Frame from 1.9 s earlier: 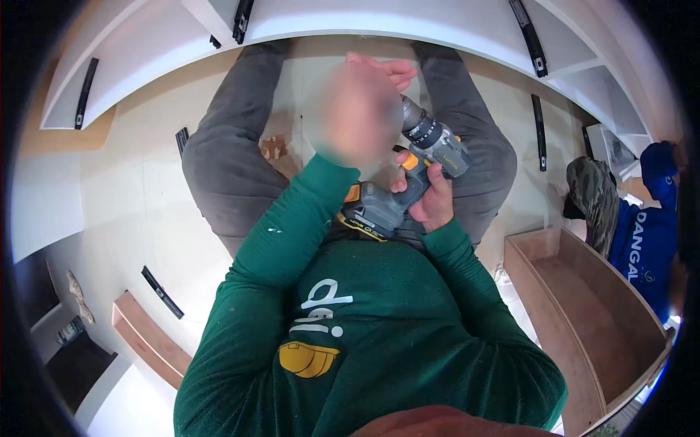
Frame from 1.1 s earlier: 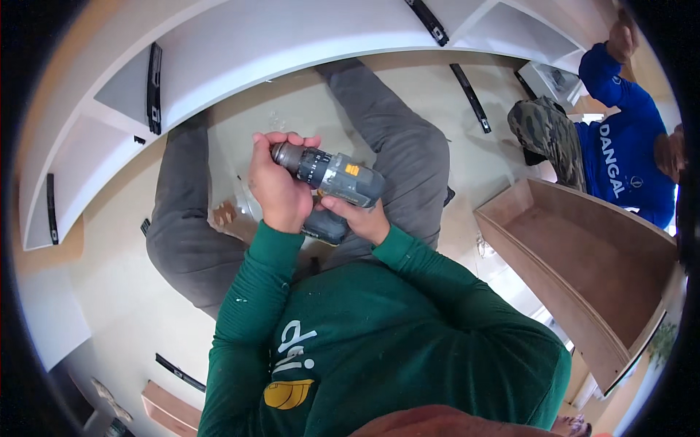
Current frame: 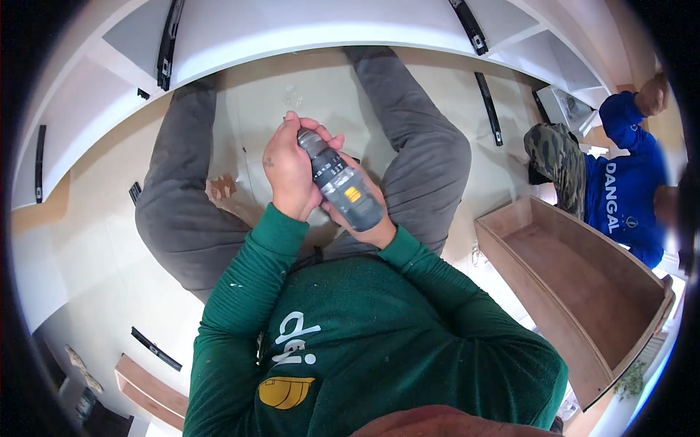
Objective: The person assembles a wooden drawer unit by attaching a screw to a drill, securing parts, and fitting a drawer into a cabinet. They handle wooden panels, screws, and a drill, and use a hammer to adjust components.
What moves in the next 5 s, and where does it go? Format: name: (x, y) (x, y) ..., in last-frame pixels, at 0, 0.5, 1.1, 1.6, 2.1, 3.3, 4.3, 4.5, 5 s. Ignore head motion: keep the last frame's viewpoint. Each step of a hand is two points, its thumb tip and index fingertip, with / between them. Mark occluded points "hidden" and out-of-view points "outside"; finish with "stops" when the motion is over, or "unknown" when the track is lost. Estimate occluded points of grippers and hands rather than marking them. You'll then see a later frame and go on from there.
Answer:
grey and yellow cordless drill: (345, 191) (303, 229) (251, 252) (206, 253) (200, 210) (322, 188) (283, 174) (283, 175) (286, 167)
small black screw: hidden hidden hidden hidden hidden (349, 119) (365, 98) (368, 99) (375, 93)
left hand: (288, 115)/(310, 127) (271, 167)/(273, 168) (221, 226)/(237, 209) (164, 229)/(189, 197) (161, 177)/(185, 157) (265, 170)/(344, 162) (307, 195)/(318, 156) (308, 197)/(320, 157) (309, 186)/(324, 151)
right hand: (326, 208)/(338, 154) (307, 235)/(296, 193) (302, 203)/(282, 178) (293, 161)/(290, 159) (290, 192)/(285, 188) (355, 114)/(349, 107) (379, 91)/(366, 90) (381, 94)/(367, 93) (390, 92)/(368, 83)

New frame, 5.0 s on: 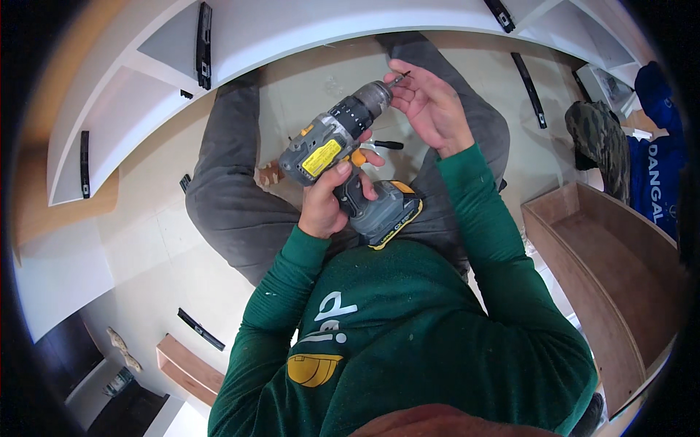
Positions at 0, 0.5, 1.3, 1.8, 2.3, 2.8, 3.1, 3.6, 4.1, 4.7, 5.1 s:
grey and yellow cordless drill: (324, 147) (385, 66) (457, 12) (467, 27) stops
small black screw: (405, 74) (444, 4) hidden hidden hidden hidden hidden hidden hidden hidden hidden
left hand: (345, 163)/(362, 132) (407, 79)/(413, 57) (451, 2)/(443, 16) outside/(446, 11) outside/(450, 14) outside/(452, 14) outside/(451, 14) outside/(445, 2) outside outside/(446, 3) outside/(448, 1)
right hand: (419, 73)/(397, 66) (417, 150)/(434, 70) (461, 61)/(475, 23) (465, 56)/(481, 25) (465, 53)/(481, 27) (469, 54)/(481, 27) (468, 54)/(481, 30) (460, 46)/(481, 35) stops

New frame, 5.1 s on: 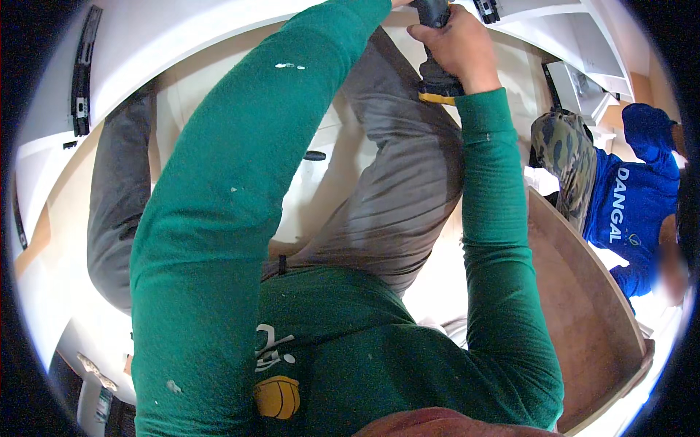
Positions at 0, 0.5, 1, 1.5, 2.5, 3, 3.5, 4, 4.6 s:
grey and yellow cordless drill: (432, 12) (435, 12) (435, 11) (434, 10) outside (229, 75) (67, 345) (102, 307) (106, 303)
left hand: outside outside outside outside outside (218, 129)/(214, 96) (90, 401)/(79, 382) (99, 314)/(100, 319) (108, 313)/(105, 319)
right hand: (417, 32)/(450, 22) (421, 31)/(451, 23) (421, 31)/(451, 23) (422, 31)/(452, 24) (399, 25)/(427, 16) (236, 165)/(260, 75) (418, 296)/(458, 260) (438, 245)/(437, 230) (436, 201)/(439, 173)

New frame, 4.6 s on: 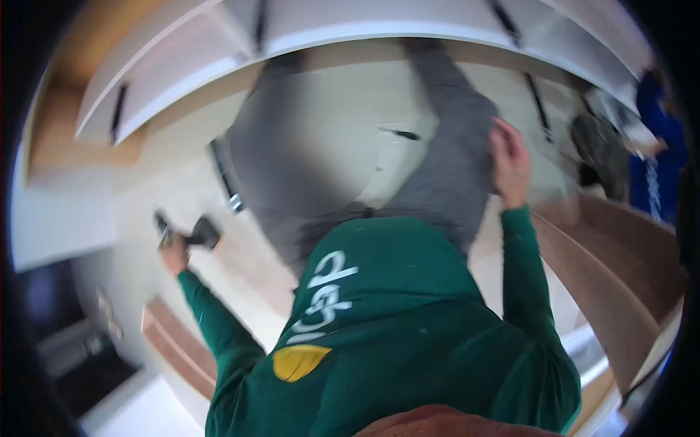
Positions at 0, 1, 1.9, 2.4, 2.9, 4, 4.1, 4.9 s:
grey and yellow cordless drill: (175, 236) hidden hidden (189, 242) stops
large plywood drawer with black slides: (602, 273) (642, 306) (638, 290) (614, 412) (575, 403) (384, 147) (385, 144) (424, 125)
left hand: (177, 235)/(169, 241) (633, 369)/(670, 287) (609, 336)/(631, 323) unknown
right hand: (494, 136)/(494, 121) (552, 259)/(545, 246) (538, 233)/(564, 247) (526, 262)/(539, 259) (443, 241)/(447, 216) (549, 193)/(537, 188) (547, 183)/(536, 177) (545, 146)/(535, 133)

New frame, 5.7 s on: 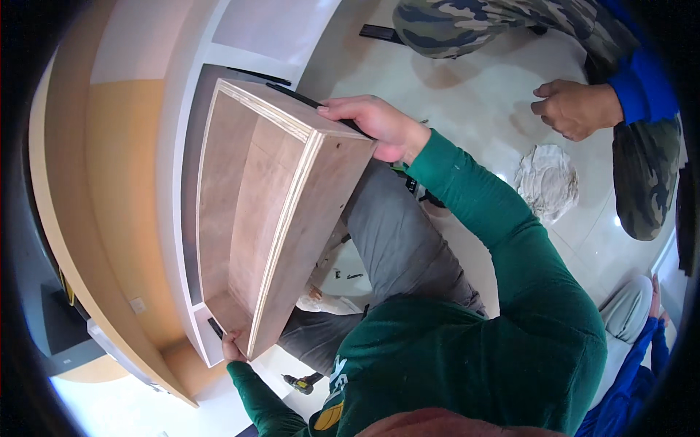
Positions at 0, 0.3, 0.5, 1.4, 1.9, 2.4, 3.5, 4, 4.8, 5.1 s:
large plywood drawer with black slides: (273, 208) (275, 208) (275, 207) (277, 206) (282, 231) (274, 210) (274, 205) (290, 217) (309, 370) (325, 372)
left hand: (236, 334)/(234, 320) (234, 333)/(235, 323) (235, 334)/(236, 325) (234, 327)/(235, 319) (239, 320)/(253, 300) (236, 310)/(243, 292) (236, 303)/(241, 285) (247, 316)/(249, 299) outside/(336, 425) outside
right hand: (321, 108)/(310, 120) (323, 105)/(312, 116) (325, 104)/(314, 114) (326, 90)/(312, 104) (406, 30)/(396, 38) (355, 14)/(353, 24) (365, 15)/(360, 24) (391, 17)/(386, 24) (301, 197)/(301, 186) (279, 327)/(287, 321)

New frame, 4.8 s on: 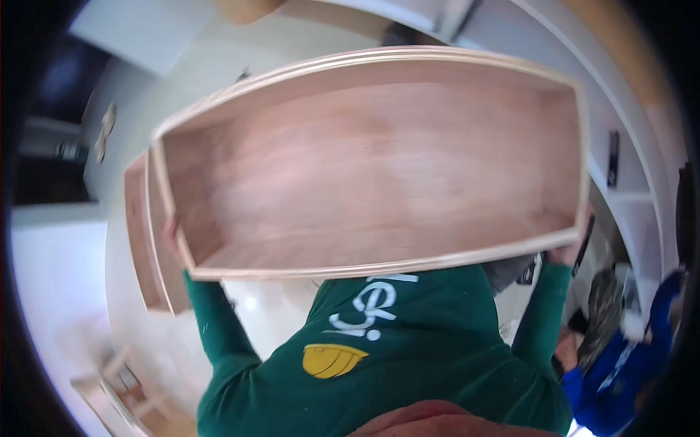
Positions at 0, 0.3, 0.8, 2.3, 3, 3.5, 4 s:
large plywood drawer with black slides: (377, 169) (329, 176) (293, 198) (245, 210) (242, 209) (233, 220) (240, 225)
left hand: (168, 218)/(184, 198) (156, 262)/(169, 246) (188, 267)/(189, 263) (284, 166)/(274, 173) (284, 146)/(278, 140) (299, 158)/(290, 167) (316, 161)/(300, 178)
right hand: (582, 218)/(573, 201) (495, 156)/(474, 149) (401, 163)/(398, 160) (337, 227)/(336, 196) (478, 182)/(468, 177) (470, 189)/(468, 175) (397, 326)/(377, 327)

